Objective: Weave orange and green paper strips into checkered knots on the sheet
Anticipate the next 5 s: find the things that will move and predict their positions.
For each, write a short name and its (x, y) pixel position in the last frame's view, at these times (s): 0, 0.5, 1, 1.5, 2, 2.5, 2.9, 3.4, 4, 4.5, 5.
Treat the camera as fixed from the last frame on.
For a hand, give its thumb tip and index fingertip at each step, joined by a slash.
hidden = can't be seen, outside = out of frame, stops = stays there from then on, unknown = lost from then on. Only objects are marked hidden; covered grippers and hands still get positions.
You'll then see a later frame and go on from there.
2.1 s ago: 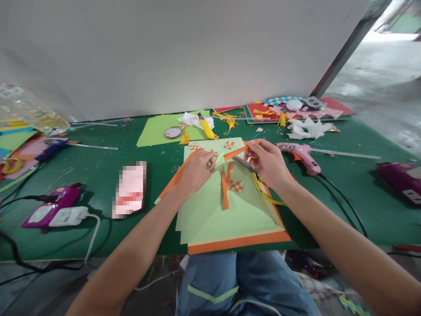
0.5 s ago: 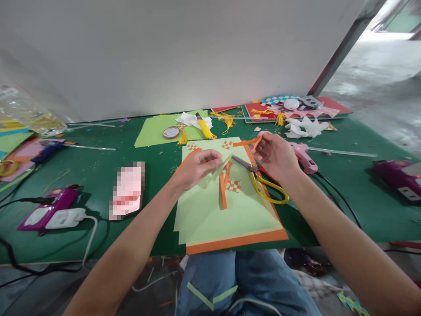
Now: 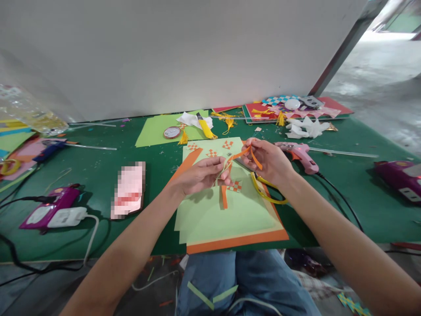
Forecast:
orange paper strip: (248, 152) (242, 154) (222, 162) (220, 169) (229, 167) (225, 166) (224, 167) (222, 173) (219, 176) (218, 181) (215, 181)
light green paper strip: (224, 169) (220, 171) (218, 171) (221, 171) (238, 174) (240, 178) (231, 166) (230, 167) (229, 165) stops
left hand: (227, 165)/(221, 171) (229, 170)/(227, 173) (228, 166)/(225, 169) (230, 168)/(226, 173) (227, 156)/(229, 167) (231, 166)/(224, 172) (231, 166)/(222, 174) (230, 165)/(222, 177) (231, 164)/(222, 172) (229, 161)/(225, 173) (228, 161)/(224, 174)
right hand: (251, 142)/(250, 145) (245, 144)/(245, 148) (236, 156)/(231, 154) (229, 165)/(226, 165) (231, 157)/(239, 165) (225, 169)/(232, 164) (230, 161)/(234, 169) (233, 159)/(237, 168) (232, 160)/(236, 169) (231, 161)/(233, 169) (230, 163)/(231, 169)

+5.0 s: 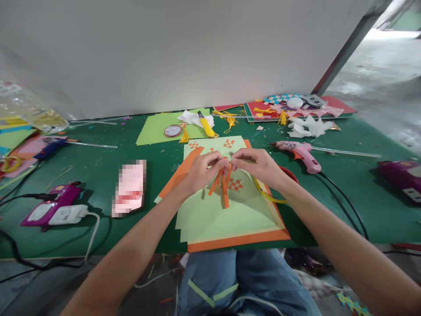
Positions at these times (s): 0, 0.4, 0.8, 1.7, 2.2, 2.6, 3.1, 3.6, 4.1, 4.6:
orange paper strip: (217, 179) (218, 179) (218, 178) (222, 180) (219, 177) (218, 181) (226, 175) (229, 177) (225, 181) (222, 183)
left hand: (230, 160)/(226, 172) (231, 161)/(226, 173) (231, 160)/(228, 172) (228, 158)/(227, 174) (233, 160)/(231, 171) (234, 161)/(229, 173) (236, 164)/(234, 174) (232, 158)/(239, 170) (232, 159)/(238, 171) (236, 164)/(237, 177)
right hand: (232, 161)/(233, 168) (231, 161)/(233, 168) (231, 161)/(233, 168) (233, 162)/(235, 168) (234, 158)/(237, 166) (234, 160)/(234, 164) (237, 156)/(238, 161) (235, 158)/(236, 162) stops

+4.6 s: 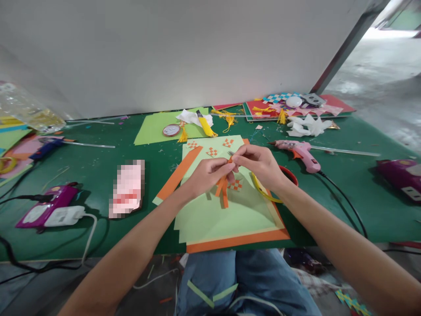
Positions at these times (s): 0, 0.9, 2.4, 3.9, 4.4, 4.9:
orange paper strip: (221, 183) (220, 181) (213, 172) (210, 165) stops
orange paper strip: (225, 196) (225, 196) (225, 196) (249, 151) stops
left hand: (235, 163)/(236, 177) (231, 162)/(236, 175) (215, 148)/(212, 160) (208, 141)/(207, 152) stops
right hand: (233, 158)/(235, 164) (232, 158)/(236, 166) (236, 152)/(240, 164) (252, 141)/(252, 143) (250, 144)/(247, 147) (251, 143)/(247, 142)

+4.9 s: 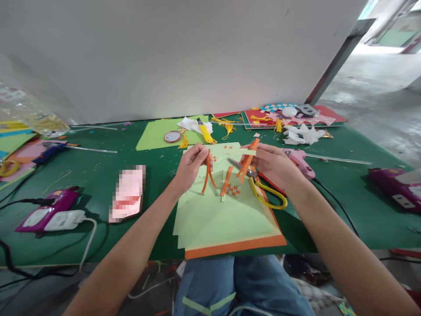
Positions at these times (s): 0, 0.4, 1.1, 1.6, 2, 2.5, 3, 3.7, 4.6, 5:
orange paper strip: (248, 161) (250, 164) (249, 165) (253, 165) (256, 166) (257, 163) (254, 170) (256, 166) (250, 175) (240, 165)
light green paper strip: (246, 152) (245, 159) (235, 146) (231, 139) (241, 151) (242, 153) (241, 151) (240, 153) (242, 154) (230, 139)
right hand: (248, 151)/(245, 150) (246, 152)/(237, 151) (241, 152)/(226, 159) (250, 144)/(232, 151) (252, 140)/(246, 159) (253, 140)/(236, 146) (251, 141)/(237, 153) (253, 142)/(236, 146) (250, 141)/(232, 159) (240, 153)/(225, 158)

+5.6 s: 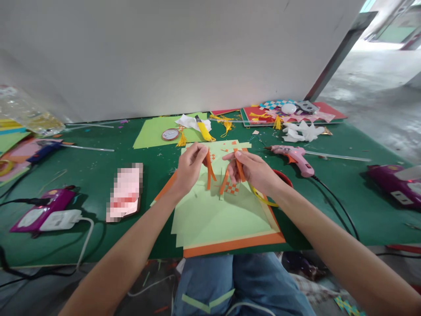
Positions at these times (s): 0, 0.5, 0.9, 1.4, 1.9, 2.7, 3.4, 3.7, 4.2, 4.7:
orange paper strip: (209, 169) (214, 174) (216, 175) (218, 178) (218, 179) (216, 179) (222, 175) (226, 167) (228, 160) (232, 161)
light green paper strip: hidden hidden hidden (151, 122) (151, 122) (151, 122) (151, 122) (155, 118) (159, 114) (184, 122)
orange paper strip: (239, 166) (229, 173) (225, 174) (222, 176) (223, 176) (222, 181) (225, 169) (231, 160) (235, 153) (238, 154)
light green paper strip: (238, 147) (238, 152) (227, 159) (226, 159) (226, 158) (239, 159) (246, 157) (252, 148) (252, 143) (257, 141)
left hand: (208, 147)/(207, 158) (212, 154)/(213, 163) (214, 156)/(213, 166) (217, 159)/(217, 169) (218, 158)/(219, 166) (219, 159)/(219, 168) (195, 136)/(199, 140) (155, 120)/(159, 114) (163, 116)/(161, 112) (185, 126)/(185, 118)
right hand: (235, 152)/(224, 159) (226, 161)/(215, 166) (223, 164)/(230, 177) (220, 169)/(228, 180) (220, 169)/(227, 181) (219, 171)/(229, 182) (222, 165)/(218, 175) (227, 156)/(222, 169) (230, 153)/(223, 162) (236, 150)/(228, 160)

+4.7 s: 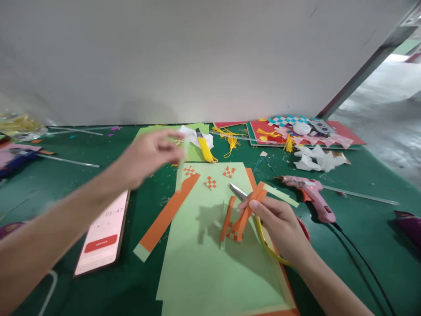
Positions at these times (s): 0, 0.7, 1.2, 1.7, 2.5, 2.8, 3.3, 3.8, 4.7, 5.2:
orange paper strip: (244, 216) (225, 248) (222, 250) (221, 252) (202, 229) (201, 230) (201, 228) (203, 224) (204, 230) (206, 230)
light green paper strip: (184, 156) (241, 214) (243, 222) (243, 224) (214, 186) (212, 185) (219, 197) (220, 198) (223, 205) (226, 209)
orange paper strip: (252, 205) (230, 248) (228, 248) (228, 248) (207, 232) (206, 232) (206, 229) (207, 225) (208, 228) (210, 229)
light green paper strip: (280, 194) (254, 210) (252, 215) (250, 217) (218, 183) (216, 181) (225, 196) (224, 196) (229, 203) (236, 209)
orange paper strip: (228, 219) (228, 219) (228, 219) (228, 219) (228, 229) (230, 229) (249, 202) (262, 191) (249, 206) (232, 221)
left hand: (185, 157)/(186, 144) (231, 217)/(231, 223) (226, 225)/(235, 230) (224, 227)/(235, 229) (198, 193)/(203, 198) (199, 194)/(203, 199) (200, 197)/(207, 207) (202, 203)/(208, 210) (205, 210)/(212, 213) (207, 214)/(215, 216)
right hand: (249, 201)/(238, 209) (224, 227)/(238, 245) (223, 230)/(241, 249) (225, 230)/(241, 247) (233, 226)/(220, 231) (227, 229)/(224, 235) (241, 206)/(243, 207) (253, 197)/(254, 188) (242, 204)/(252, 201) (226, 221)/(232, 210)

